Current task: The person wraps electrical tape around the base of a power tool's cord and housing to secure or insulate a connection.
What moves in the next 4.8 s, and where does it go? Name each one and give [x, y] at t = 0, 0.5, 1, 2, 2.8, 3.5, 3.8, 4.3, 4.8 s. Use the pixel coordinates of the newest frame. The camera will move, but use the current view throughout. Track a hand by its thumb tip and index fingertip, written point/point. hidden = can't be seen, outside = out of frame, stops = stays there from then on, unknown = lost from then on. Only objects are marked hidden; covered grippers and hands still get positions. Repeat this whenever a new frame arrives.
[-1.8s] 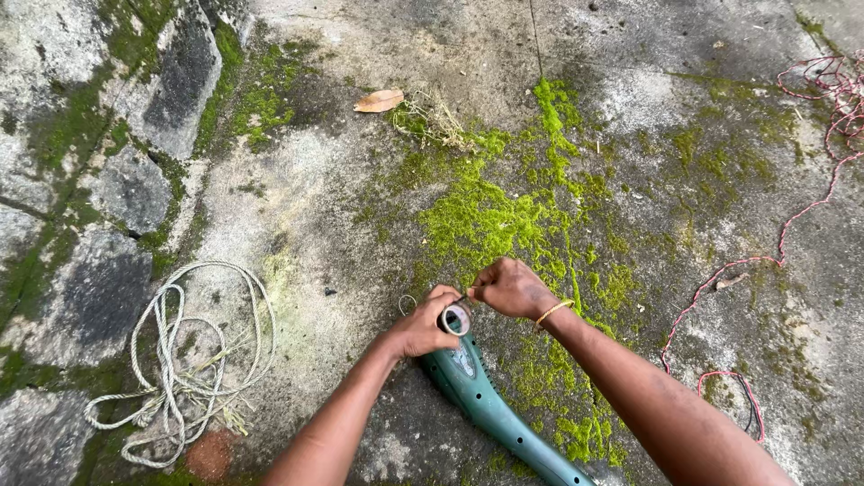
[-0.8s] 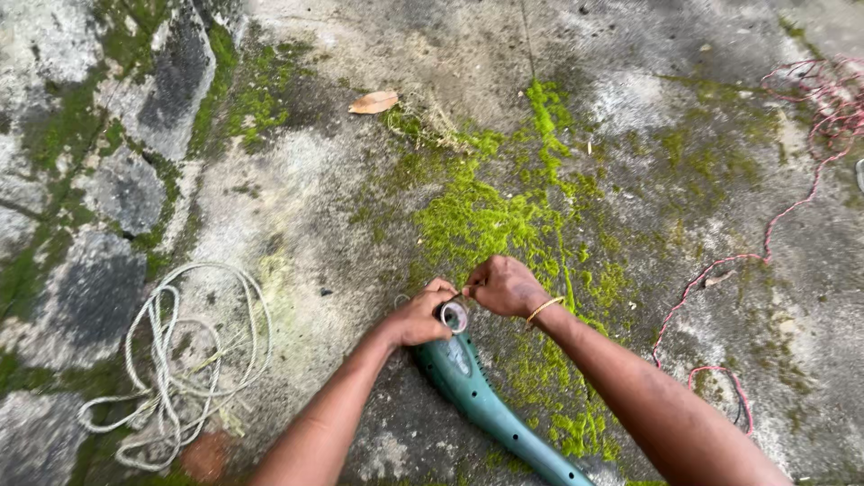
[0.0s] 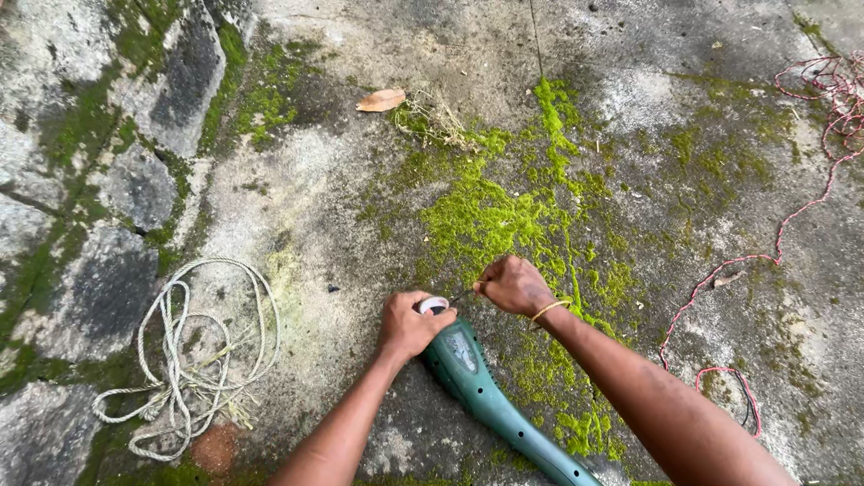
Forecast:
roll of black electrical tape: [432, 306] [465, 306] [456, 310] [419, 304] [451, 303] [478, 302] [478, 306] hidden hidden
left hand: [450, 315]/[437, 311] [443, 294]/[439, 292] [471, 327]/[458, 299] [426, 305]/[417, 326] [460, 262]/[419, 268] [458, 305]/[474, 270] [477, 310]/[479, 277] [492, 332]/[486, 319] [506, 316]/[511, 318]
right hand: [474, 281]/[482, 295] [474, 282]/[474, 292] [474, 277]/[478, 286] [484, 282]/[499, 304] [481, 277]/[486, 291] [484, 274]/[487, 290] [486, 274]/[487, 286] [477, 268]/[485, 281] [477, 272]/[487, 274]

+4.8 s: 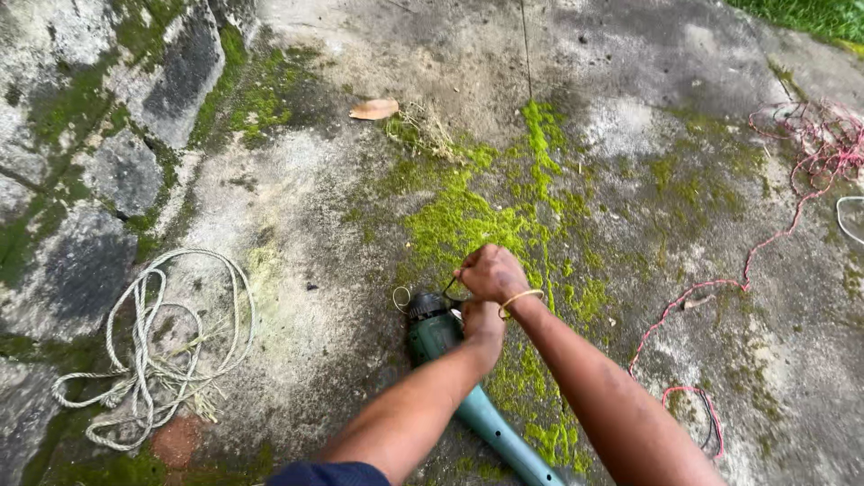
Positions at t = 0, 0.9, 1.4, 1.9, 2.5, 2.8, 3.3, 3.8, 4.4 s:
roll of black electrical tape: hidden [442, 332] [444, 306] [446, 283] [460, 303] [459, 299] [413, 283] [450, 310] [414, 289]
left hand: [482, 319]/[487, 322] [465, 365]/[477, 343] [391, 280]/[422, 274] [433, 279]/[443, 272] [471, 318]/[455, 297] [466, 301]/[462, 293] [399, 288]/[402, 274] [452, 271]/[456, 278] [424, 309]/[422, 282]
right hand: [454, 271]/[464, 274] [463, 269]/[468, 277] [477, 278]/[476, 293] [474, 277]/[468, 286] [474, 277]/[474, 291] [474, 270]/[470, 278] [467, 265]/[464, 266] [470, 271]/[470, 281] [463, 272]/[459, 277]

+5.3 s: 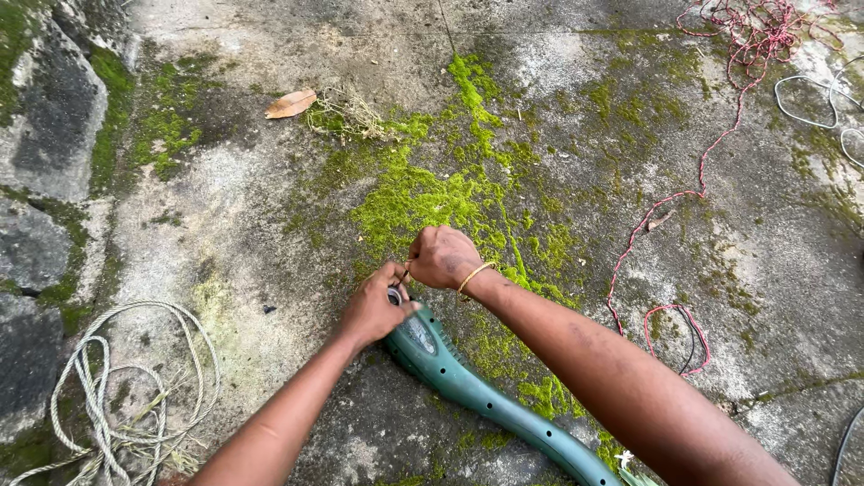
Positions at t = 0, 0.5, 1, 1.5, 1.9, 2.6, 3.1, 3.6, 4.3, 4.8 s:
roll of black electrical tape: [394, 296] [408, 277] [390, 291] [370, 295] [358, 303] [412, 285] [408, 282] hidden hidden hidden
left hand: [416, 310]/[404, 280] [397, 296]/[402, 263] [412, 303]/[406, 288] [389, 307]/[376, 295] [378, 306]/[357, 308] [385, 285]/[409, 268] [395, 269]/[399, 270] [399, 268]/[398, 274] [404, 272]/[397, 267] [403, 267]/[388, 269]
right hand: [405, 259]/[415, 261] [406, 260]/[413, 266] [422, 261]/[418, 267] [434, 252]/[436, 266] [438, 248]/[444, 264] [414, 253]/[417, 266] [405, 241]/[421, 254] [411, 314]/[422, 305] [373, 340]/[373, 295] [407, 319]/[418, 320]

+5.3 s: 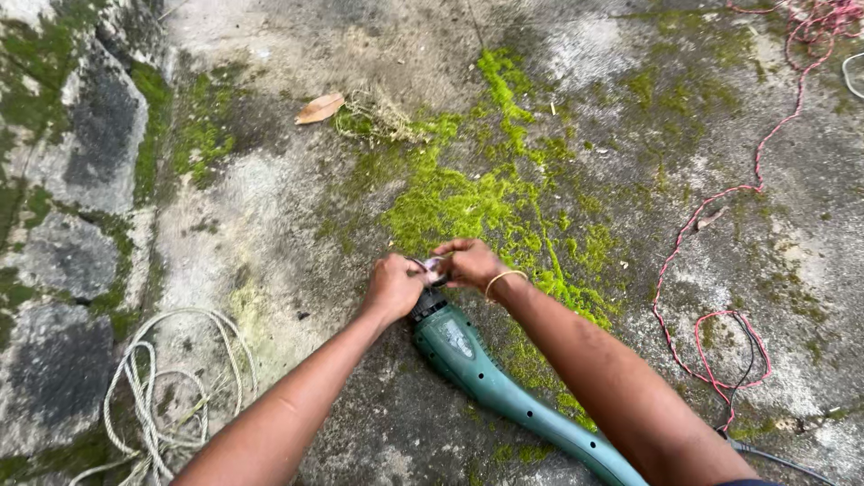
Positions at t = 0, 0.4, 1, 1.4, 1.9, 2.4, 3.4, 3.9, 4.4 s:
roll of black electrical tape: [435, 267] [441, 283] [442, 280] [443, 279] [444, 277] [415, 295] [424, 273] [446, 283] [446, 293]
left hand: [428, 281]/[425, 281] [414, 263]/[411, 275] [423, 267]/[424, 270] [428, 272]/[424, 277] [416, 272]/[415, 284] [429, 262]/[423, 274] [427, 281]/[430, 280] [430, 289]/[431, 278] [427, 288]/[426, 286]
right hand: [439, 265]/[430, 258] [443, 291]/[438, 266] [388, 343]/[392, 323] [443, 265]/[445, 273] [454, 277]/[435, 259] [428, 312]/[430, 301] [441, 277]/[430, 261] [454, 279]/[446, 274] [458, 292]/[445, 282]

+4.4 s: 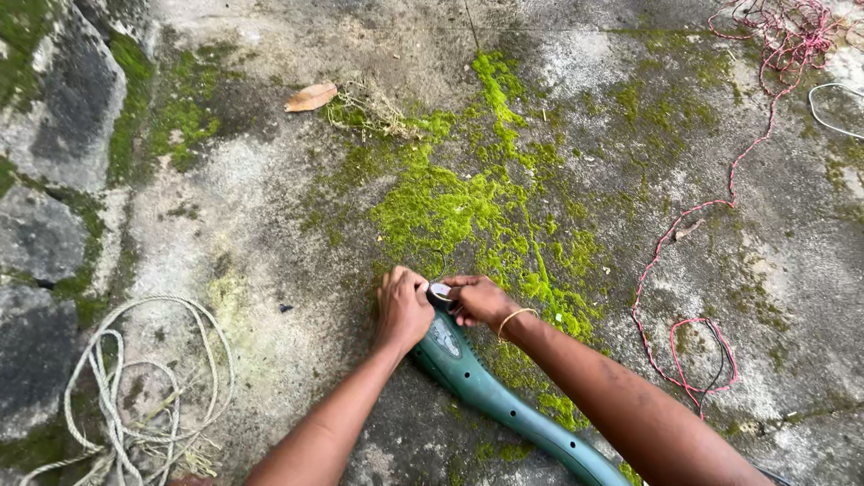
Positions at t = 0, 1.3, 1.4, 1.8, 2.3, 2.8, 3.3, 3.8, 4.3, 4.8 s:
roll of black electrical tape: [440, 294] [451, 325] [441, 383] [470, 423] [470, 404] [468, 416] [481, 343] [482, 344] [437, 297] [368, 310]
green electric grass trimmer: [477, 386] [477, 386] [484, 392] [470, 370] [460, 360] [464, 360] [485, 413] [485, 413] [485, 413] [447, 386]
left hand: [422, 289]/[421, 287] [436, 288]/[432, 288] [438, 287]/[436, 289] [433, 297]/[439, 295] [450, 301]/[445, 295] [449, 299]/[443, 300] [461, 323]/[468, 296] [459, 336]/[461, 332] [418, 280]/[424, 273] [345, 284]/[350, 280]
right hand: [452, 294]/[439, 284] [454, 320]/[441, 308] [454, 354]/[440, 346] [458, 413]/[445, 422] [455, 390]/[438, 395] [456, 403]/[439, 406] [479, 331]/[460, 321] [477, 333]/[460, 328] [467, 282]/[438, 289] [437, 412]/[477, 342]

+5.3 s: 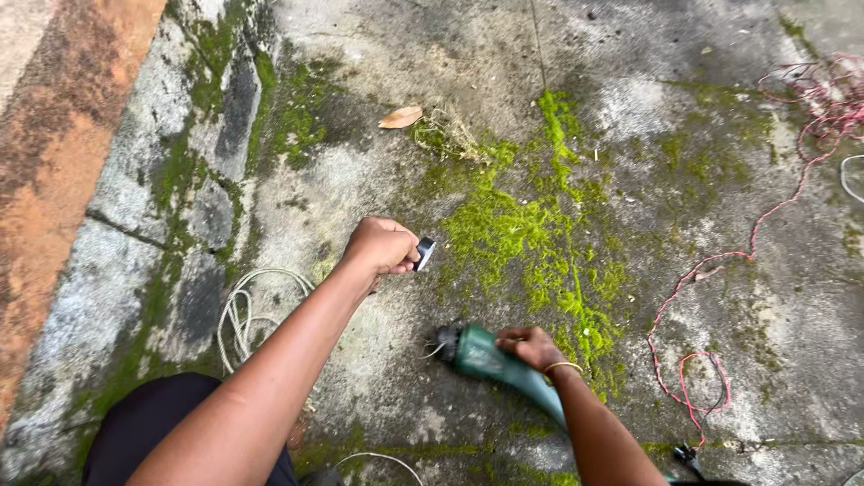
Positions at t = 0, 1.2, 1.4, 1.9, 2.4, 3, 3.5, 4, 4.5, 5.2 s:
roll of black electrical tape: [423, 254] [433, 271] [432, 284] [431, 296] [432, 340] [443, 348] [465, 353] [448, 350] [486, 360] [459, 317]
green electric grass trimmer: [520, 375] [499, 366] [534, 369] [481, 359] [514, 358] [517, 359] [500, 359] [476, 320] [522, 366] [467, 345]
left hand: [413, 252]/[417, 247] [420, 270]/[420, 269] [419, 272]/[416, 271] [419, 285]/[426, 286] [426, 333]/[436, 336] [437, 338]/[435, 331] [447, 332]/[441, 334] [439, 333]/[436, 333] [467, 355]/[470, 355] [443, 330]/[447, 331]
right hand: [498, 343]/[497, 336] [467, 333]/[464, 323] [452, 346]/[446, 335] [465, 323]/[459, 327] [472, 328]/[471, 336] [481, 328]/[468, 330] [464, 339]/[458, 341] [463, 342]/[452, 340] [468, 330]/[458, 333] [491, 342]/[455, 326]

